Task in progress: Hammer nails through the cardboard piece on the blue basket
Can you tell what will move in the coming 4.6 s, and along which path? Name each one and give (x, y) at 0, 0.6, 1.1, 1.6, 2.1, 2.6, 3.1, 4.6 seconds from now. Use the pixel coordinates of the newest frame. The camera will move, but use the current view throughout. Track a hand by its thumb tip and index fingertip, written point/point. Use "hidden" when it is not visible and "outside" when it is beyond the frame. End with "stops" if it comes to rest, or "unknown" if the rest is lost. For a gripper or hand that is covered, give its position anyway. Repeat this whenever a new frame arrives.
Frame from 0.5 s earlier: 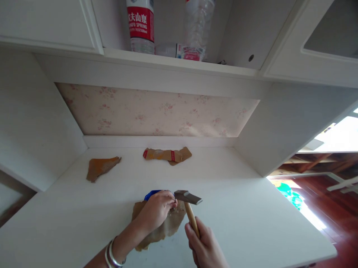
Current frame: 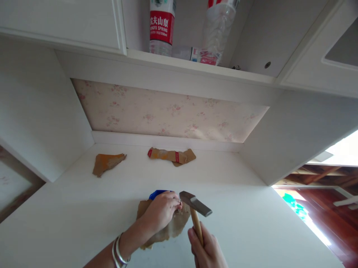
left hand: (178, 204)/(181, 214) (177, 204)/(181, 214) (179, 206)/(181, 215) (180, 206)/(181, 214) (181, 208)/(183, 214) (185, 214)/(182, 210) (184, 215)/(184, 207) (179, 213)/(176, 191)

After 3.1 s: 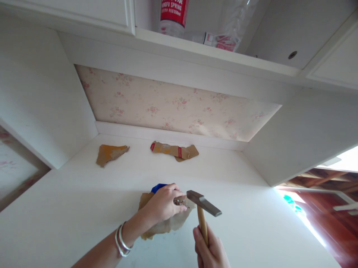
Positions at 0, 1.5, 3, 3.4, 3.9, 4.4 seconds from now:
wooden-handled hammer: hidden (190, 215) (211, 206) (213, 208) stops
perforated brown cardboard piece: (166, 223) (166, 224) (164, 214) (164, 214) (157, 202) (151, 190)
left hand: (186, 210)/(186, 202) (181, 208)/(179, 186) (176, 247)/(169, 264) (176, 226)/(179, 234) unknown

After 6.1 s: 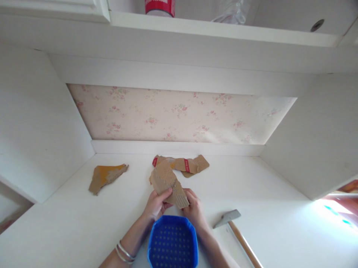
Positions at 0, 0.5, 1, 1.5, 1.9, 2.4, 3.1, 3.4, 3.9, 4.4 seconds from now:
left hand: (174, 189)/(173, 186) (175, 191)/(173, 187) (176, 191)/(174, 187) (177, 194)/(175, 189) (175, 192)/(175, 187) (177, 194)/(176, 188) (176, 193)/(176, 188) (178, 196)/(177, 190) (174, 193)/(175, 188) unknown
right hand: (183, 200)/(176, 196) (181, 204)/(175, 199) (185, 200)/(180, 200) (183, 201)/(178, 199) (183, 202)/(179, 200) (181, 203)/(179, 201) (182, 202)/(179, 201) (181, 202)/(179, 200) (181, 198)/(178, 190) (182, 194)/(182, 186)

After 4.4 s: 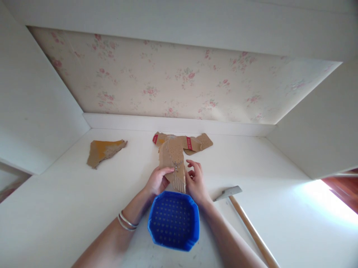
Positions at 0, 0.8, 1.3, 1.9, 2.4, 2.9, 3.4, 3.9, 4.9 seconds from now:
perforated brown cardboard piece: (174, 161) (176, 160) (174, 160) (175, 161) (175, 161) (175, 161) (180, 164) (176, 156) (182, 153)
right hand: (184, 170)/(184, 162) (184, 169)/(180, 171) (184, 169)/(181, 172) (184, 170)/(180, 172) (181, 171)/(177, 172) (179, 172)/(177, 170) (181, 172)/(176, 174) (181, 176)/(184, 160) (181, 174)/(176, 171)

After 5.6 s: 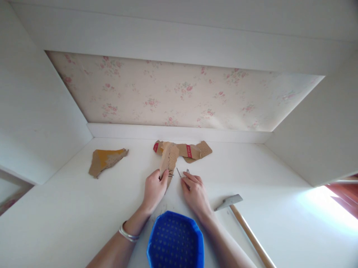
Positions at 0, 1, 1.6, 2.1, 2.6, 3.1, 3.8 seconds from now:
perforated brown cardboard piece: (169, 162) (184, 162) (190, 160) (187, 162) (173, 157) (181, 162) (184, 161)
left hand: (167, 171)/(165, 180) (178, 179)/(179, 181) (177, 180)/(180, 174) (178, 182)/(180, 171) (171, 175)/(169, 170) (177, 180)/(177, 172) (173, 180)/(176, 171)
right hand: (184, 180)/(178, 180) (183, 177)/(179, 181) (186, 177)/(182, 178) (186, 176)/(183, 177) (192, 175)/(188, 175) (187, 176)/(184, 172) (186, 178)/(182, 180)

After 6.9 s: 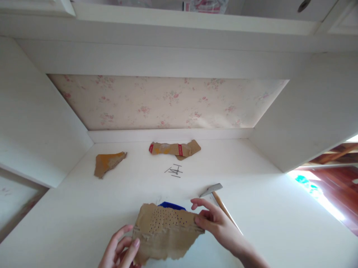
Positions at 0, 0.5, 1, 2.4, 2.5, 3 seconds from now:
perforated brown cardboard piece: (164, 232) (171, 233) (170, 224) (164, 209) (164, 208) (163, 205)
small metal nail: (177, 165) (177, 165) (177, 165) (174, 163) (174, 163) (185, 198)
right hand: (196, 218)/(191, 205) (200, 215)/(197, 207) (196, 214)/(193, 208) (172, 165)/(173, 161) (171, 164)/(172, 159) (191, 194)/(187, 195)

